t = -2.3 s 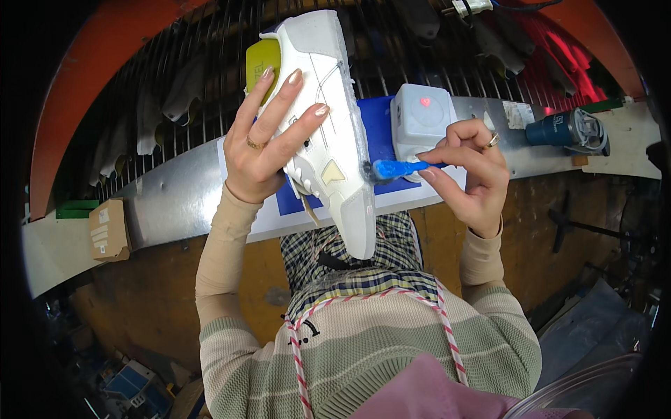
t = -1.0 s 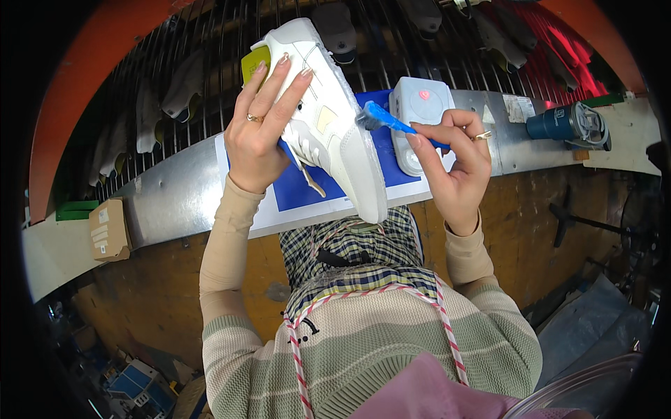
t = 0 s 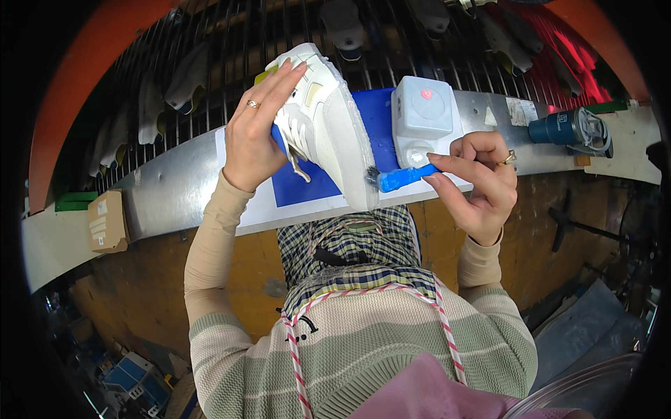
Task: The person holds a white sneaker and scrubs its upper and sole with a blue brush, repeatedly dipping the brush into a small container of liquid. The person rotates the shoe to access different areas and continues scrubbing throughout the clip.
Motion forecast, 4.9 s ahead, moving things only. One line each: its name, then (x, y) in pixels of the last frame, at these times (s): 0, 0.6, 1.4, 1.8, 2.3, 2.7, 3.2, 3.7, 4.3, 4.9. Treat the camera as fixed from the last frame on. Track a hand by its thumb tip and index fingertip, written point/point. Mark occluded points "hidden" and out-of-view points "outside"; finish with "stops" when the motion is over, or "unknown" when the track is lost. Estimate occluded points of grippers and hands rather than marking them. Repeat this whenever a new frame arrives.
white sneaker with green shoe last: (327, 124) (327, 125) (334, 146) (337, 163) (301, 144) (287, 143) (338, 143) (341, 148) (339, 156) (339, 159)
blue brush: (413, 175) (402, 126) (411, 158) (404, 164) (442, 162) (435, 164) (401, 129) (398, 85) (410, 102) (411, 102)
left hand: (306, 122)/(307, 69) (296, 123)/(311, 73) (314, 170)/(322, 109) (313, 206)/(327, 148) (305, 192)/(287, 134) (301, 180)/(254, 124) (321, 167)/(314, 126) (338, 204)/(316, 118) (335, 218)/(315, 126) (335, 224)/(316, 129)
right hand: (427, 178)/(434, 157) (413, 138)/(417, 122) (431, 162)/(437, 135) (421, 159)/(429, 135) (448, 167)/(452, 164) (439, 170)/(443, 169) (405, 148)/(404, 142) (405, 101)/(417, 87) (421, 112)/(435, 91) (430, 112)/(442, 91)

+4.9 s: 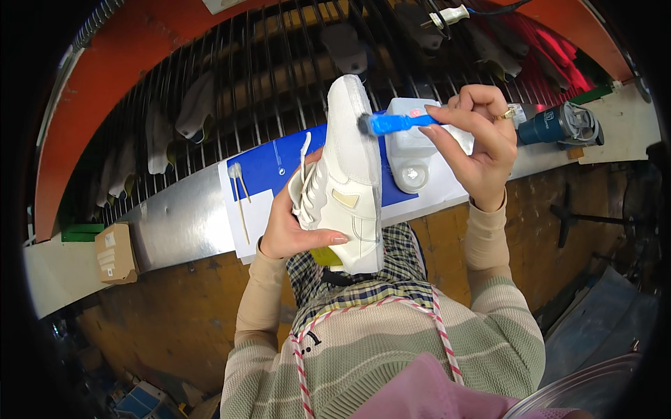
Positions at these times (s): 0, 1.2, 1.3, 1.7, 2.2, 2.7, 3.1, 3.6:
white sneaker with green shoe last: (346, 181) (342, 174) (343, 176) (336, 178) (326, 176) (322, 178) (316, 177) (304, 181)
blue brush: (405, 123) (396, 139) (392, 126) (392, 128) (400, 176) (384, 163) (385, 168) (404, 176)
left hand: (347, 241)/(322, 155) (329, 200)/(320, 153) (334, 207)/(320, 158) (324, 209)/(313, 159) (304, 201)/(302, 155) (297, 198)/(294, 154) (291, 198)/(287, 154) (265, 186)/(275, 154)
right hand: (423, 130)/(431, 109) (404, 154)/(414, 138) (404, 143)/(415, 124) (407, 137)/(417, 120) (417, 187)/(423, 167) (400, 179)/(410, 159) (399, 176)/(408, 155) (423, 190)/(429, 183)

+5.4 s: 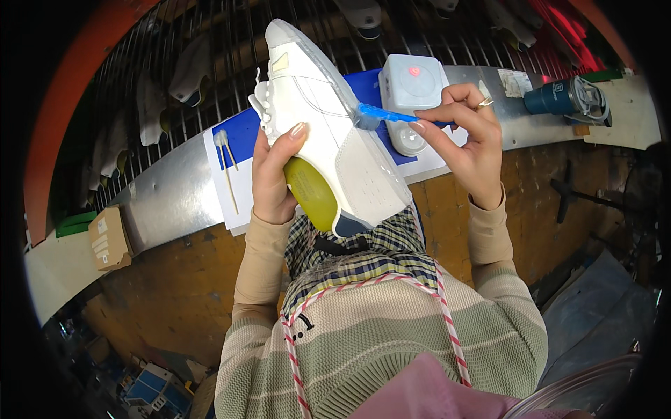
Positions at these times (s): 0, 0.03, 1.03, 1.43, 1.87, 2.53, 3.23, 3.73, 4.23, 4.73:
white sneaker with green shoe last: (325, 131) (324, 131) (329, 154) (329, 165) (320, 171) (330, 200) (323, 206) (274, 141) (267, 150) (268, 142)
blue brush: (396, 116) (396, 114) (403, 144) (366, 114) (364, 136) (305, 168) (320, 191) (317, 82) (324, 125) (307, 134)
left hand: (295, 128)/(299, 103) (296, 129)/(298, 104) (280, 129)/(318, 115) (287, 135)/(326, 125) (283, 144)/(331, 130) (326, 187)/(372, 198) (295, 181)/(351, 188) (217, 145)/(281, 102) (231, 164)/(276, 127) (245, 151)/(295, 138)
right hand: (416, 130)/(423, 116) (416, 128)/(422, 114) (425, 143)/(426, 116) (397, 116)/(396, 90) (393, 123)/(384, 96) (330, 148)/(309, 122) (337, 156)/(314, 127) (353, 95)/(355, 75) (355, 135)/(356, 113) (327, 118)/(333, 101)

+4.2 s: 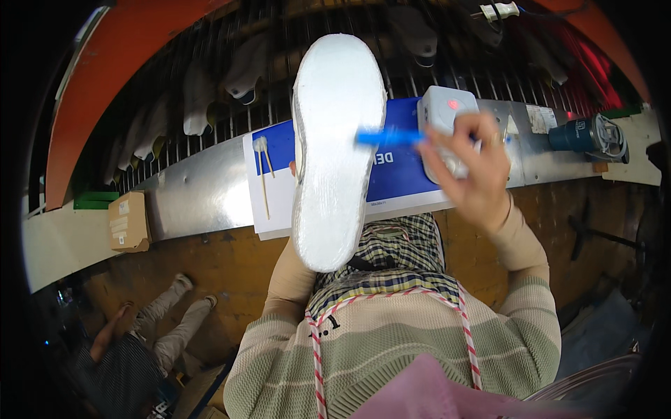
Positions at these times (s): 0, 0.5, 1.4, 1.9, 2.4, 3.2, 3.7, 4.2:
white sneaker with green shoe last: (335, 152) (334, 141) (331, 61) (316, 26) (329, 14) stops
white sneaker with green shoe last: (244, 71) (244, 71) (244, 71) (244, 71) (256, 74) (245, 196) (306, 190) (304, 161)
blue brush: (398, 137) (376, 143) (429, 67) (432, 69) (428, 68) (357, 172) (444, 166) (465, 175)
left hand: (288, 161)/(335, 134) (303, 151)/(350, 148) (320, 88)/(341, 78) (310, 26)/(320, 17) (269, 79)/(257, 72) (237, 188)/(253, 117) (274, 220)/(285, 161) (279, 214)/(295, 156)
right hand: (423, 150)/(429, 131) (395, 132)/(402, 118) (427, 68)/(433, 74) (429, 72)/(434, 78) (428, 73)/(435, 78) (343, 173)/(334, 194) (422, 177)/(426, 163) (470, 182)/(473, 179)

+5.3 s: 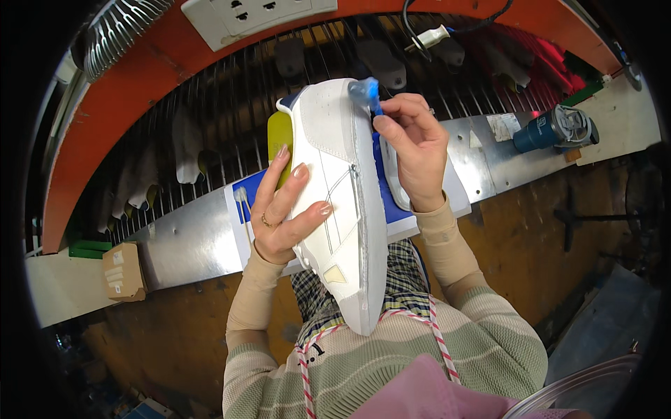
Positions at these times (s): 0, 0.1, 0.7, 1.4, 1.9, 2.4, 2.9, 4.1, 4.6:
white sneaker with green shoe last: (335, 199) (333, 201) (325, 190) (321, 197) (311, 186) (312, 177) (317, 184) (301, 170) (298, 175)
blue brush: (374, 105) (373, 120) (380, 130) (387, 114) (383, 171) (375, 148) (385, 142) (375, 175) (385, 183)
left hand: (328, 209)/(330, 202) (325, 209)/(326, 203) (322, 205)/(331, 207) (320, 213)/(334, 220) (316, 196)/(322, 194) (315, 181)/(320, 172) (318, 188)/(324, 182) (307, 168)/(300, 149) (306, 168)/(298, 147)
right hand: (375, 127)/(377, 109) (372, 135)/(374, 117) (381, 153)/(384, 136) (404, 126)/(408, 106) (392, 179)/(391, 161) (386, 170)/(390, 155) (398, 152)/(404, 131) (385, 192)/(389, 175) (399, 189)/(399, 168)

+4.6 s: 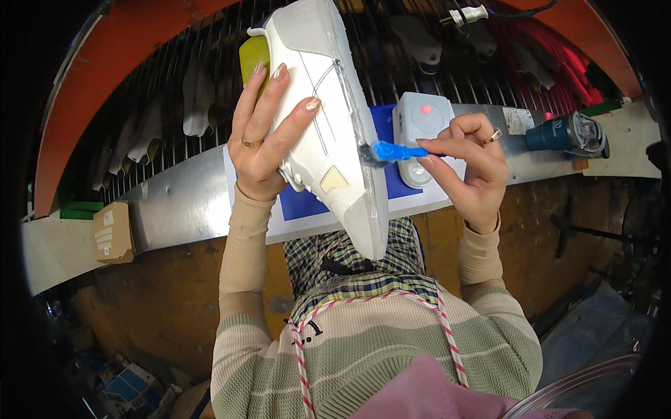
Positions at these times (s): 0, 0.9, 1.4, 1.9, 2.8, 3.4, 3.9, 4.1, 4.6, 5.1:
white sneaker with green shoe last: (323, 126) (316, 128) (325, 112) (325, 116) (325, 131) (346, 175) (338, 184) (331, 169) (327, 151) (340, 150)
blue brush: (407, 153) (436, 182) (405, 177) (402, 149) (411, 178) (417, 182) (421, 180) (443, 168) (433, 180) (394, 131)
left hand: (323, 127)/(321, 101) (307, 122)/(293, 87) (315, 106)/(311, 71) (311, 109)/(311, 71) (307, 132)/(310, 84) (328, 201)/(333, 146) (320, 228)/(331, 188) (316, 211)/(312, 162) (325, 194)/(291, 135) (329, 181)/(311, 127)
right hand: (420, 161)/(424, 139) (440, 186)/(445, 184) (412, 193)/(413, 179) (414, 166)/(420, 150) (423, 183)/(427, 163) (425, 185)/(433, 160) (430, 178)/(435, 159) (449, 173)/(454, 168) (436, 186)/(442, 185) (397, 153)/(402, 139)

